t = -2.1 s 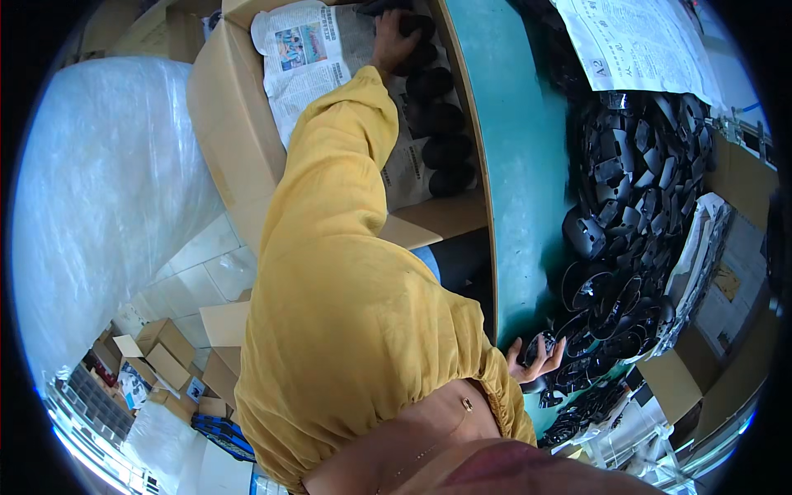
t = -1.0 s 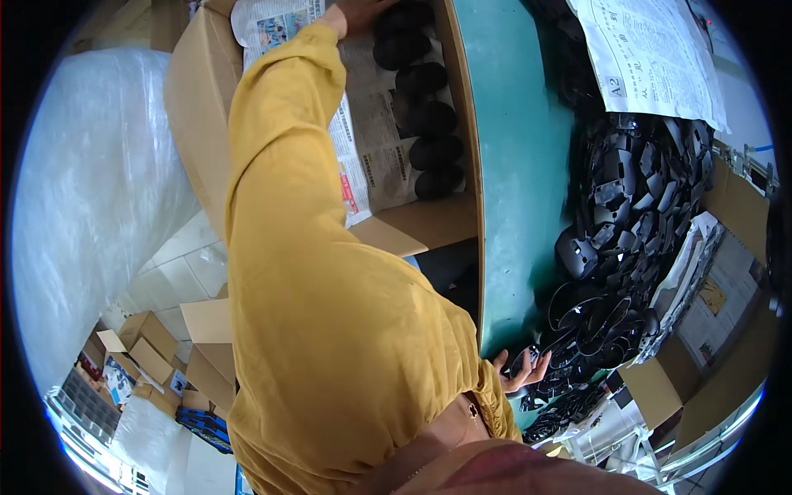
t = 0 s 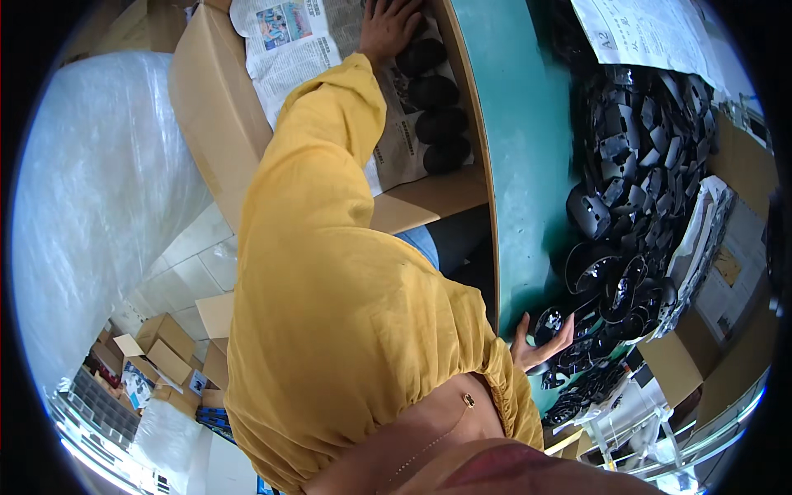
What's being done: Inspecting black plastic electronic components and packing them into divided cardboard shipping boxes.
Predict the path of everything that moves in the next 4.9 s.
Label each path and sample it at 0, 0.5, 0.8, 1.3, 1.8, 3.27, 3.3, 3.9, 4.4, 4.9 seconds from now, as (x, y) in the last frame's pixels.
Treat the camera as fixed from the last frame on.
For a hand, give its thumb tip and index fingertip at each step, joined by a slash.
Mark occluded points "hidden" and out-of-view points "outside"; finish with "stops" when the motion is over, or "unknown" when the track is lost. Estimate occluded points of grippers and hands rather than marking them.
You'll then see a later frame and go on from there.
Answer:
black mouse shell: (548, 327) (554, 336) (545, 333) (536, 317) (540, 313) (449, 260) (438, 253) (405, 192) (412, 181) (353, 79)
black mouse shell: hidden (574, 309) (568, 301) (562, 291) (568, 278) (430, 192) (418, 183) (354, 92) (382, 100) (379, 105)
black mouse shell: hidden hidden (577, 247) (586, 250) (384, 145) hidden hidden hidden hidden hidden
left hand: (417, 20)/(417, 2) (383, 18)/(372, 3) (518, 147)/(538, 113) (572, 269)/(607, 276) (379, 132)/(384, 134) (419, 227)/(431, 166) (421, 250)/(438, 190) (372, 105)/(368, 78) (381, 90)/(382, 84) (345, 62)/(347, 44)
right hand: (529, 316)/(569, 316) (545, 329)/(562, 335) (540, 334)/(561, 338) (551, 357)/(561, 330) (557, 351)/(561, 319) (497, 303)/(481, 242) (475, 287)/(456, 223) (428, 188)/(430, 164) (446, 179)/(447, 156) (432, 235)/(463, 204)

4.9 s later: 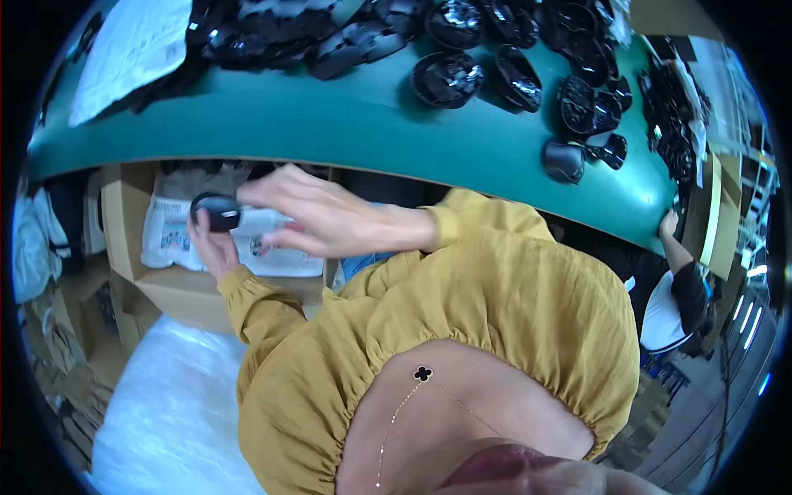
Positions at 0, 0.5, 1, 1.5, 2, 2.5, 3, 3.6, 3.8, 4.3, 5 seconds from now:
black mouse shell: (215, 212) (247, 175) (229, 190) stops
black mouse shell: (447, 78) (447, 78) (435, 81) (135, 218) (206, 195) (193, 202) stops
black mouse shell: (517, 77) (521, 76) (484, 15) (566, 12) (318, 192) (247, 192) (260, 155) (246, 171) (220, 194) (169, 189) (182, 191)
black mouse shell: (454, 22) (454, 22) (405, 50) (340, 97) (270, 167) (224, 169) (190, 191) (183, 194) (166, 199) (166, 199) hidden
left hand: (201, 213)/(195, 204) (233, 189)/(224, 205) (470, 41)/(462, 10) (142, 195)/(137, 175) (193, 201)/(197, 205) (192, 199)/(184, 205) (179, 201)/(180, 197) (179, 194)/(177, 209) (220, 180)/(201, 178) (181, 187)/(170, 173) (177, 182)/(159, 184)
right hand: (270, 234)/(252, 204) (500, 96)/(522, 59) (466, 17)/outside (538, 20)/(538, 20) (335, 190)/(319, 159) (243, 176)/(243, 183) (247, 158)/(257, 152) (244, 186)/(263, 179) (244, 214)/(230, 188) (270, 235)/(256, 223) (394, 213)/(359, 195)

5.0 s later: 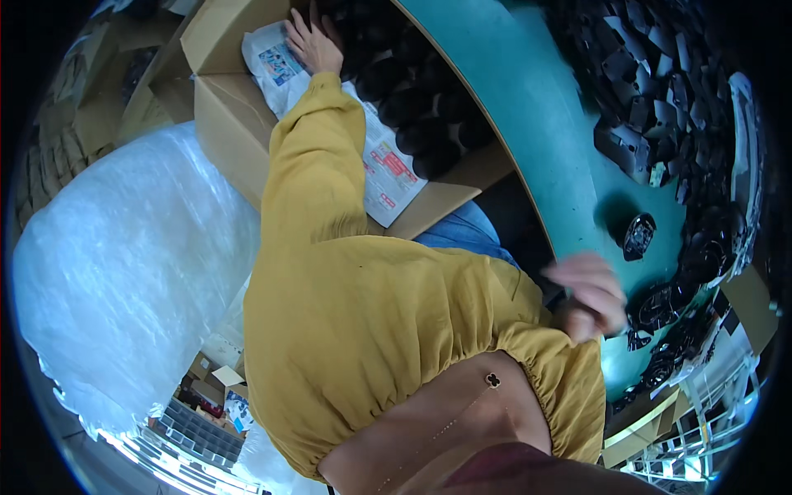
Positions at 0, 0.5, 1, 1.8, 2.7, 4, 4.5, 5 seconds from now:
black mouse shell: (639, 235) (638, 241) (633, 270) (398, 190) hidden (406, 198) (406, 198) hidden
black mouse shell: (616, 327) (616, 327) (616, 327) (616, 327) (612, 307) (678, 247) (595, 196) (623, 188)
black mouse button cover: hidden hidden hidden hidden hidden hidden (663, 153) (708, 195)
left hand: (333, 20)/(314, 4) (351, 18)/(336, 1) (338, 19)/(326, 5) (394, 200)/(388, 172) (506, 105)/(511, 93) (663, 274)/(685, 245) (597, 212)/(599, 182) (639, 203)/(650, 179)
right hand: (566, 309)/(576, 290) (616, 230)/(649, 212) (597, 261)/(642, 237) (443, 202)/(450, 172) (598, 320)/(630, 325) (707, 279)/(723, 273) (646, 156)/(679, 138) (716, 201)/(725, 186)

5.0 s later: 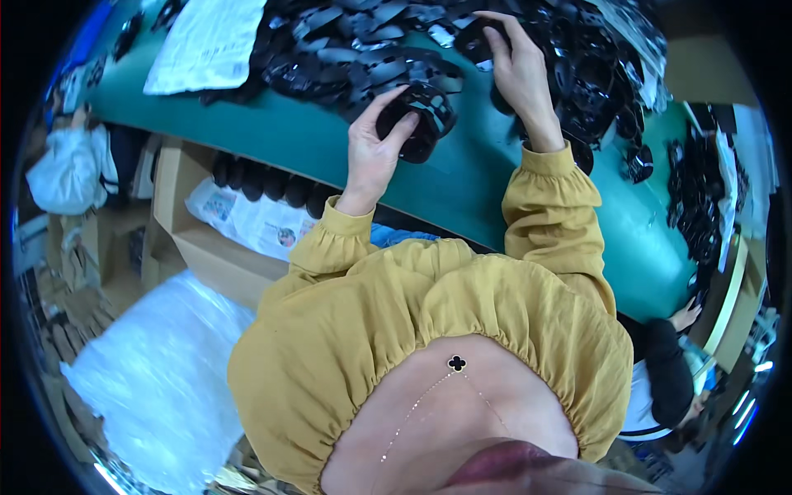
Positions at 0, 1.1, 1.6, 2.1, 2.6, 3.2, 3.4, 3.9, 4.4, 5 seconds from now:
black mouse shell: (416, 120) (493, 151) (497, 153) (503, 153) (506, 148) (500, 122) (504, 125) (499, 99) (504, 147) (497, 135)
black mouse button cover: (478, 41) (522, 159) hidden hidden hidden hidden hidden hidden hidden hidden
left hand: (413, 118)/(406, 95) (484, 144)/(494, 123) (489, 158)/(484, 126) (501, 147)/(499, 123) (502, 135)/(497, 104) (497, 110)/(491, 95) (494, 108)/(490, 92) (480, 78)/(468, 65) (487, 135)/(493, 121) (484, 125)/(489, 102)
right hand: (489, 33)/(482, 15) (523, 144)/(517, 127) (507, 155)/(504, 136) (500, 148)/(506, 143) (501, 142)/(512, 134) (497, 117)/(503, 116) (499, 118)/(505, 112) (492, 102)/(513, 91) (521, 138)/(524, 131) (564, 110)/(573, 97)

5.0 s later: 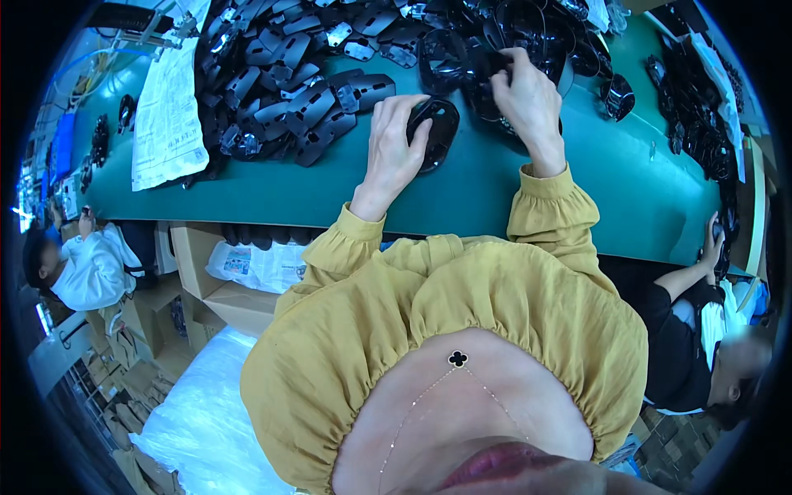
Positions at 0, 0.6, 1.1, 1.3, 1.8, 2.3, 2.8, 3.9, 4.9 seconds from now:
black mouse shell: (433, 131) (424, 145) stops
black mouse shell: (493, 80) (350, 100) (331, 113) (335, 116) (358, 100) (416, 106) (460, 118) (449, 110) (438, 91)
black mouse button cover: hidden hidden (398, 53) (390, 50) (436, 112) (479, 113) hidden hidden hidden
left hand: (425, 122)/(420, 99) (337, 85)/(332, 75) (325, 111)/(323, 91) (320, 115)/(327, 96) (348, 96)/(327, 76) (412, 109)/(385, 72) (448, 131)/(441, 79) (442, 101)/(434, 85) (424, 79)/(421, 64)
right hand: (503, 72)/(508, 54) (421, 61)/(416, 32) (418, 52)/(394, 33) (420, 47)/(390, 31) (449, 112)/(445, 93) (481, 110)/(475, 92) (494, 109)/(497, 78) (451, 104)/(451, 90) (445, 83)/(452, 66)

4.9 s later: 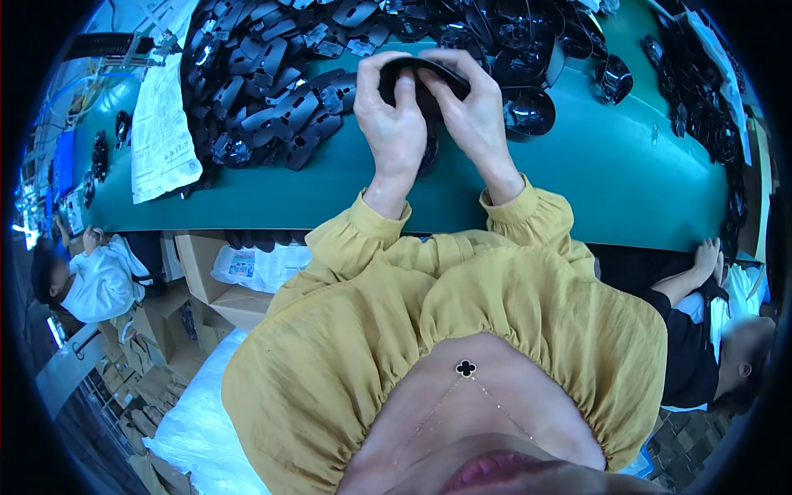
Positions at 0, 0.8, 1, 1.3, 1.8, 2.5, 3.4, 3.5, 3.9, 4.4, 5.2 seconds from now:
black mouse shell: (422, 84) (387, 112) (388, 117) (385, 129) (385, 129) hidden hidden hidden hidden hidden hidden
black mouse shell: hidden (449, 53) (450, 44) (309, 98) (285, 115) (361, 127) (413, 126) (413, 128) (412, 108) (399, 90) (388, 79)
black mouse button cover: hidden hidden hidden hidden (356, 82) (427, 94) hidden hidden hidden hidden hidden
left hand: (403, 73)/(398, 59) (371, 121)/(353, 102) (379, 115)/(347, 95) (304, 105)/(295, 92) (285, 128)/(274, 113) (343, 121)/(336, 97) (408, 119)/(391, 96) (406, 117)/(392, 96) (405, 96)/(394, 79) (392, 83)/(380, 70) (373, 68)/(356, 53)
right hand: (426, 76)/(432, 57) (442, 84)/(454, 38) (439, 80)/(446, 31) (366, 91)/(342, 52) (366, 92)/(338, 70) (406, 90)/(402, 75) (418, 121)/(418, 101) (416, 121)/(416, 105) (415, 100)/(416, 89) (405, 88)/(407, 82) (393, 72)/(403, 53)

